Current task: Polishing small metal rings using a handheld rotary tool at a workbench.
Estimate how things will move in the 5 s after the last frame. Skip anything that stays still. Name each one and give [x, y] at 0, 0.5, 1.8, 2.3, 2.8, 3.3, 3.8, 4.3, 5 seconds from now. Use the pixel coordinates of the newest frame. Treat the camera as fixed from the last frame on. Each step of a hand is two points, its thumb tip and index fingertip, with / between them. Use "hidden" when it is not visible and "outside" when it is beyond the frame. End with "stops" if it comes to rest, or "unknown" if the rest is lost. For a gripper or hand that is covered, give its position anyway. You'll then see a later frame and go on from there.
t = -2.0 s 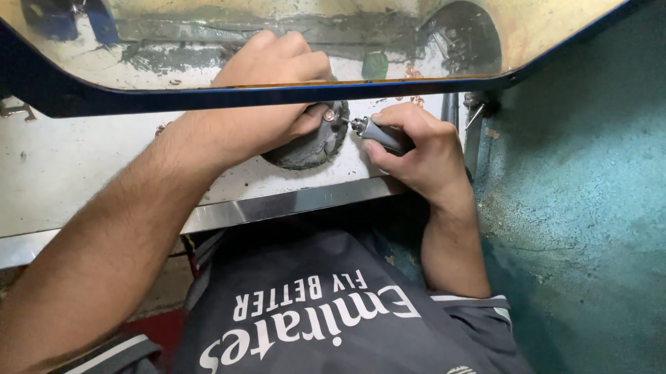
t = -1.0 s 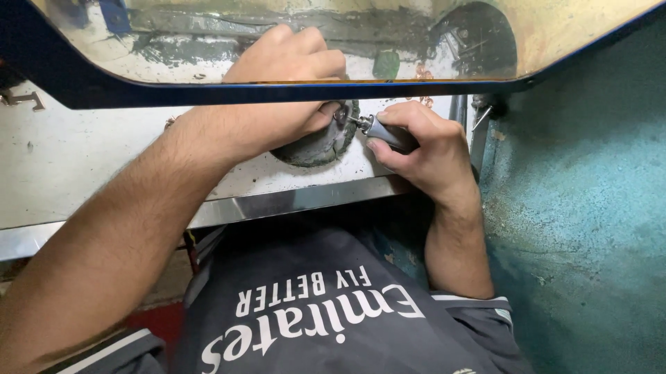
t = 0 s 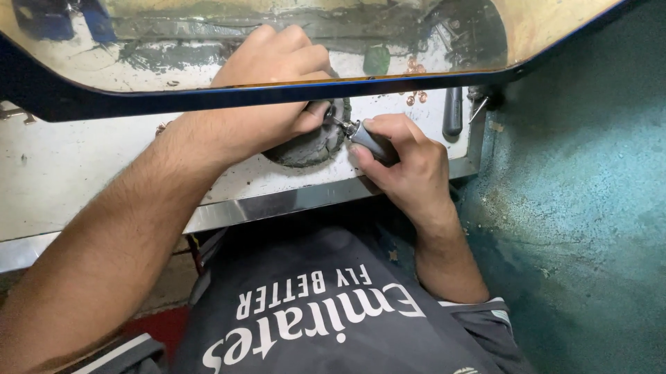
gray handheld rotary tool: [373, 143] [375, 145] [400, 143] [420, 141] [416, 143] [416, 143] [416, 139] [411, 142] [399, 120]
right hand: [355, 148]/[372, 124] [359, 150]/[377, 128] [382, 146]/[402, 125] [409, 142]/[428, 129] [404, 145]/[425, 128] [405, 143]/[426, 128] [404, 139]/[425, 124] [390, 148]/[420, 127] [387, 114]/[408, 102]

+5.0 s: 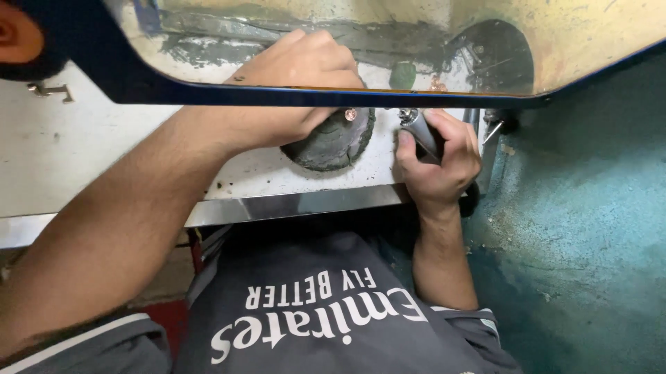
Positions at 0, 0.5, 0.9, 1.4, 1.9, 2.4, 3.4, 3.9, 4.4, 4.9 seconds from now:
gray handheld rotary tool: [420, 133] [433, 146] [438, 199] [335, 266] [432, 204] [633, 212] [532, 200] [488, 155] [500, 161] [494, 164]
left hand: [348, 96]/[352, 103] [230, 129]/[248, 108] [323, 318]/[344, 285] [370, 297]/[386, 256] [471, 271]/[454, 255] [616, 280]/[561, 251] [420, 215]/[427, 201] [425, 88]/[414, 92] [462, 111]/[455, 114] [437, 129]/[443, 118]
right hand: [408, 126]/[431, 116] [418, 144]/[438, 130] [434, 209]/[443, 182] [322, 273]/[341, 261] outside outside [548, 207]/[564, 180] [495, 162]/[505, 136] [514, 162]/[512, 138] [507, 165]/[508, 141]

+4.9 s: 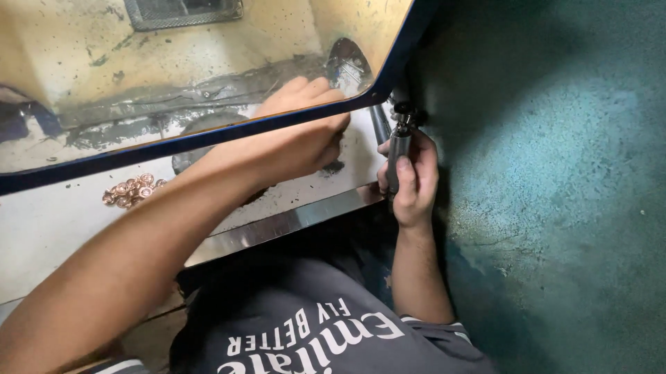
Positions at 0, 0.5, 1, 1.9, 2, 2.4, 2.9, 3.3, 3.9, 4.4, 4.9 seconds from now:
gray handheld rotary tool: [398, 158] [347, 156] [324, 145] [331, 150] [331, 154] [316, 169] [312, 173] [301, 178] [293, 175] stops
left hand: [334, 141]/[331, 131] [245, 158]/[245, 137] [268, 99]/[266, 101] [236, 148]/[229, 133] [236, 148]/[234, 136] [234, 148]/[227, 138] [240, 154]/[238, 144] [242, 148]/[234, 144] [237, 142]/[231, 144] [236, 142]/[227, 147] [237, 146]/[224, 149]
right hand: [407, 156]/[405, 134] [341, 163]/[355, 139] [316, 148]/[325, 123] [319, 157]/[336, 129] [316, 161]/[334, 134] [304, 176]/[318, 149] [299, 182]/[316, 157] [287, 184]/[301, 162] [285, 182]/[292, 159] [286, 184]/[294, 160] [283, 185]/[288, 161]

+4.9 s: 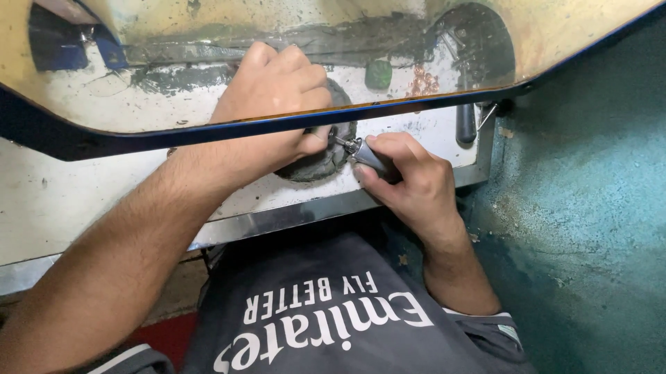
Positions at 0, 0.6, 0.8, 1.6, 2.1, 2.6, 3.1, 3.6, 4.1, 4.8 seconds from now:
gray handheld rotary tool: [373, 159] [375, 158] [373, 154] [379, 158] [390, 146] [388, 147] [387, 144] [392, 146] [375, 155] [374, 161]
right hand: [359, 166]/[372, 142] [364, 163]/[379, 141] [361, 162]/[376, 137] [365, 164]/[380, 140] [374, 153]/[383, 129] [372, 154]/[377, 130] [370, 152]/[378, 127] [375, 151]/[387, 131] [361, 159]/[380, 138] [356, 167]/[374, 143]

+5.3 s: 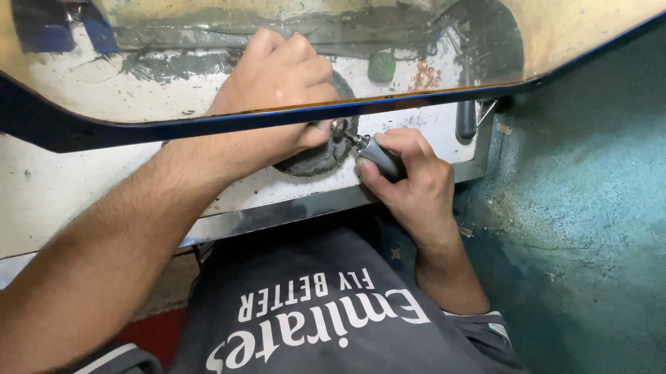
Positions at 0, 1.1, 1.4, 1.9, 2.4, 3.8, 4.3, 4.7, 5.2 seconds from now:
gray handheld rotary tool: [381, 158] [378, 154] [405, 154] [429, 152] [429, 155] [478, 166] [471, 168] [460, 156] [420, 114]
left hand: [322, 123]/[315, 108] [322, 114]/[311, 112] [330, 107]/[319, 108] [324, 112]/[324, 99] [324, 100]/[309, 96] [437, 87]/[438, 93] [441, 97]/[435, 102] [333, 130]/[344, 123] [370, 103]/[377, 110]
right hand: [363, 162]/[383, 139] [359, 158]/[377, 134] [386, 156]/[403, 136] [422, 152]/[436, 136] [415, 156]/[432, 137] [486, 166]/[477, 150] [476, 169]/[472, 153] [456, 159]/[478, 143] [405, 110]/[432, 95]

